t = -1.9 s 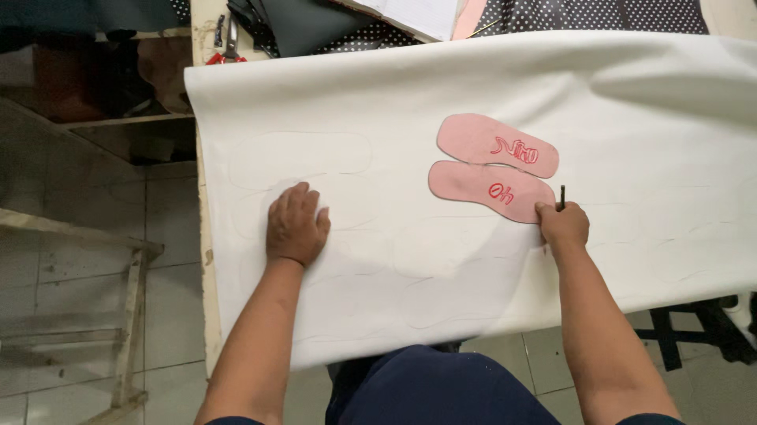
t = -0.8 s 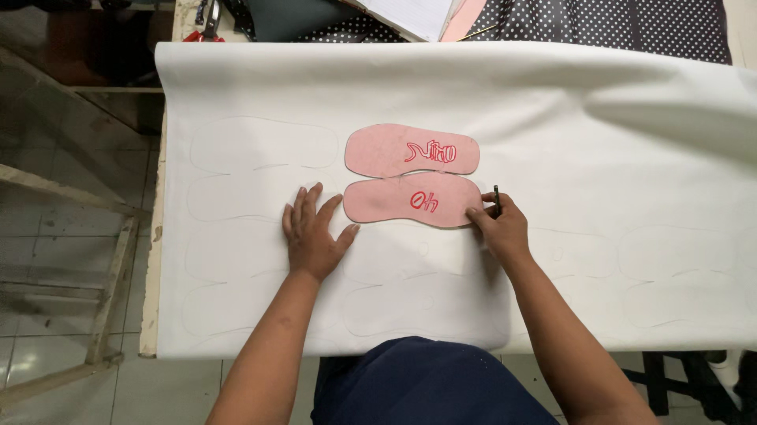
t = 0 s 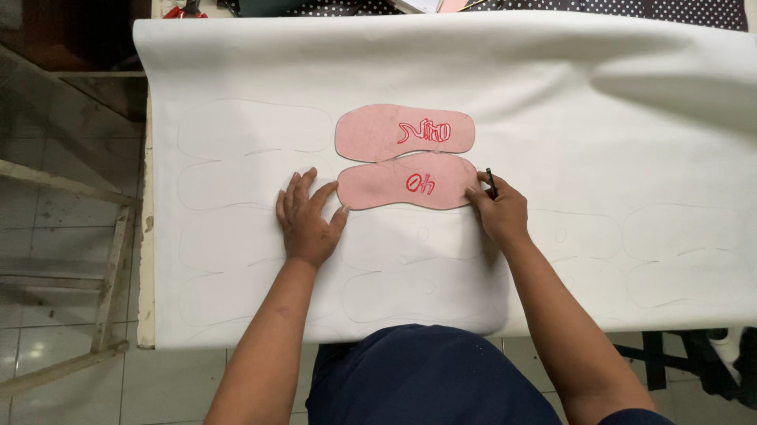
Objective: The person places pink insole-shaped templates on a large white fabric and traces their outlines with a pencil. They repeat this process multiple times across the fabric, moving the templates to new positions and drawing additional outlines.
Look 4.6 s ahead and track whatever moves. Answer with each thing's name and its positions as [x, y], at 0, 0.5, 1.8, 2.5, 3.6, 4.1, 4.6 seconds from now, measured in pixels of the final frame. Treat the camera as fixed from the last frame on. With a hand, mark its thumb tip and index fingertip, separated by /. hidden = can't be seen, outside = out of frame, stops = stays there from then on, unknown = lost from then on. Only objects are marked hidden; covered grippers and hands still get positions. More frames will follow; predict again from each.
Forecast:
joined pair of pink insole templates: [406, 159] [406, 161] [406, 161] [406, 160] [407, 152] [403, 130] [396, 168]
black pencil: [491, 183] [491, 183] [487, 184] [421, 183] [351, 163] [377, 143] [344, 93]
left hand: [347, 209]/[335, 186] [348, 208]/[328, 187] [347, 210]/[337, 190] [454, 246]/[436, 199] [445, 231]/[450, 209] [444, 249]/[435, 202] [444, 250]/[436, 197]
right hand: [466, 185]/[477, 172] [465, 186]/[478, 175] [463, 188]/[477, 180] [404, 190]/[409, 194] [332, 174]/[342, 173] [364, 152]/[376, 154] [317, 93]/[335, 97]

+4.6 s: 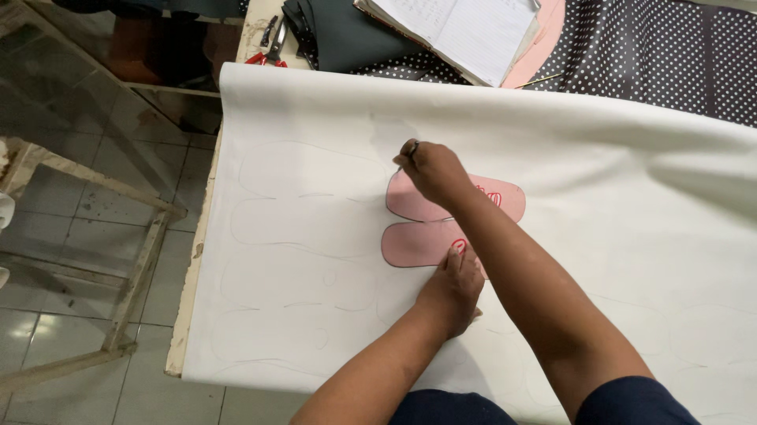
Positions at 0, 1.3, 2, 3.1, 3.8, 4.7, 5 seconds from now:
joined pair of pink insole templates: [440, 224] [454, 221] [454, 220] [450, 224] [564, 242] [587, 242] [576, 238]
black pencil: [408, 153] [550, 272] [515, 257] [504, 214] [638, 274] [662, 281] [662, 275]
left hand: [479, 315]/[478, 260] [479, 260]/[470, 256] [469, 251]/[468, 255] [461, 264]/[469, 252] [447, 259]/[437, 220] [443, 253]/[432, 217] [500, 276]/[485, 238]
right hand: [383, 151]/[398, 155] [534, 269]/[537, 268] [503, 247]/[500, 250] [487, 212]/[484, 217] [619, 273]/[634, 280] [647, 273]/[666, 278] [638, 276]/[644, 262]

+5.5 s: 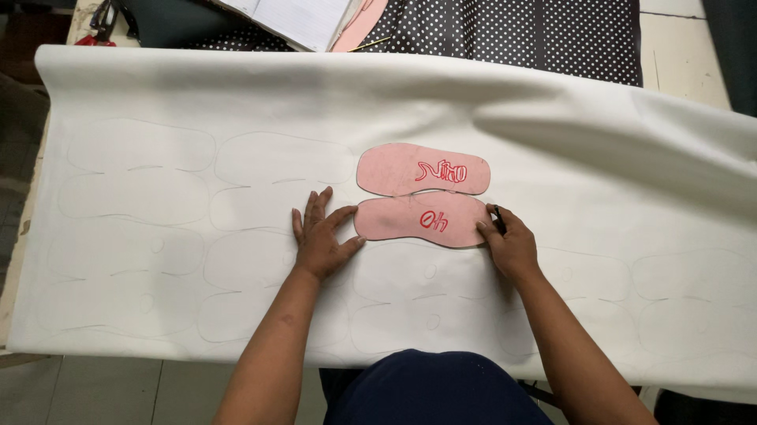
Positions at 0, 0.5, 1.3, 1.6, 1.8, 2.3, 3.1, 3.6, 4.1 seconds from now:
black pencil: [498, 220] [498, 220] [499, 220] [497, 220] [499, 220] [498, 221] [476, 201] [430, 229] [353, 215]
left hand: [364, 243]/[356, 212] [364, 245]/[359, 217] [364, 244]/[355, 216] [364, 245]/[357, 215] [364, 245]/[358, 216] [363, 245]/[357, 216] [474, 285]/[453, 231] [468, 296]/[456, 256] [467, 282]/[465, 233]
right hand: [478, 222]/[490, 206] [482, 226]/[492, 205] [481, 225]/[490, 205] [481, 225]/[490, 204] [480, 226]/[490, 206] [480, 227]/[490, 212] [462, 209]/[466, 206] [420, 236]/[425, 235] [349, 226]/[356, 222]

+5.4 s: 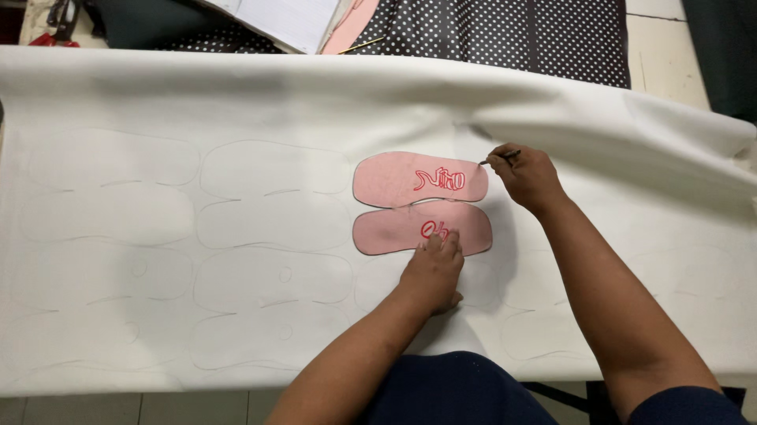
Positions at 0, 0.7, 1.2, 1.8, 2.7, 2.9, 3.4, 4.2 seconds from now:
joined pair of pink insole templates: [421, 205] [422, 208] [423, 199] [421, 207] [418, 208] [421, 209] [482, 210] [534, 216]
black pencil: [502, 157] [511, 218] [460, 255] [457, 203] [461, 199] [503, 212] [549, 225] [656, 162]
left hand: [456, 301]/[457, 247] [455, 282]/[453, 251] [444, 204]/[450, 231] [438, 254]/[448, 240] [436, 256]/[443, 237] [436, 248]/[439, 230] [417, 242]/[410, 210] [473, 245]/[452, 213]
right hand: [486, 155]/[487, 153] [500, 219]/[500, 214] [447, 257]/[448, 251] [452, 202]/[449, 201] [454, 197]/[453, 202] [498, 218]/[495, 222] [535, 235]/[543, 235] [649, 167]/[656, 157]

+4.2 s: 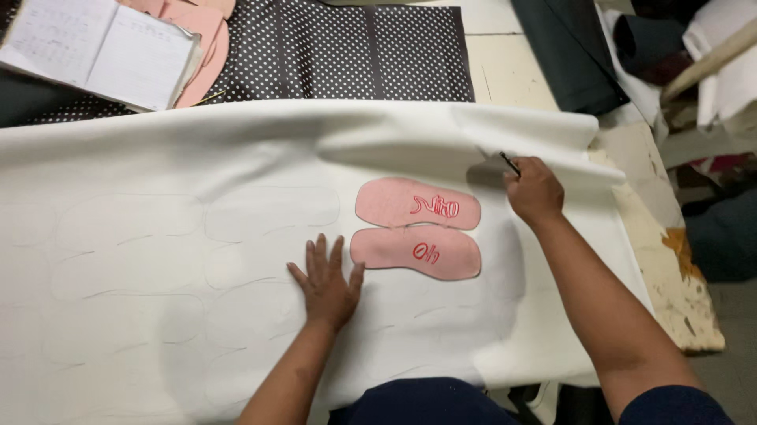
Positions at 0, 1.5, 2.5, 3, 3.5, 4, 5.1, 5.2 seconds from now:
black pencil: [510, 164] [498, 240] [487, 226] [485, 227] [484, 228] [480, 230] [448, 212] [428, 220]
left hand: [359, 266]/[336, 238] [375, 274]/[340, 249] [358, 269]/[343, 246] [358, 271]/[343, 249] [358, 272]/[344, 251] [358, 271]/[339, 252] [454, 291]/[432, 252] [455, 297]/[434, 258]
right hand: [504, 170]/[510, 159] [469, 259]/[475, 249] [463, 243]/[473, 227] [461, 244]/[472, 227] [462, 246]/[471, 228] [461, 246]/[472, 229] [435, 219]/[440, 220] [416, 232]/[419, 231]

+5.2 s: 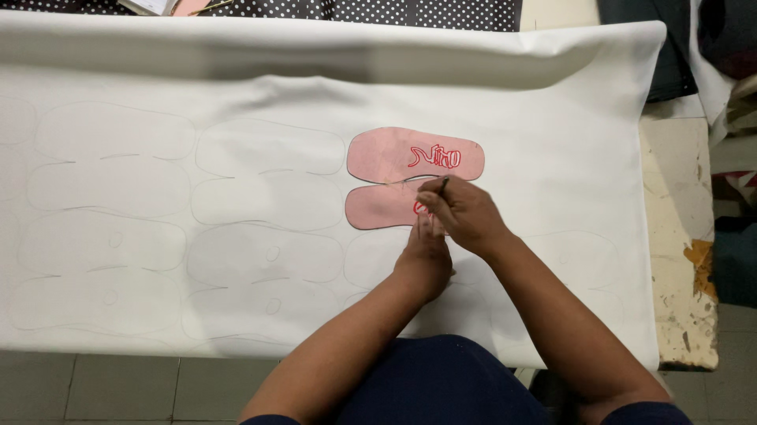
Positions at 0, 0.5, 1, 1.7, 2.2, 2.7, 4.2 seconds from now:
black pencil: [440, 188] [396, 224] [369, 176] [363, 121] [505, 139] [471, 174] [450, 180]
left hand: [451, 272]/[437, 229] [447, 282]/[444, 251] [448, 282]/[443, 234] [449, 281]/[438, 235] [447, 273]/[437, 230] [443, 271]/[437, 231] [430, 235]/[439, 214]
right hand: [424, 198]/[427, 197] [391, 232]/[397, 228] [358, 184]/[367, 183] [350, 129]/[356, 129] [490, 139]/[493, 141] [459, 173]/[463, 173] [444, 177]/[443, 178]

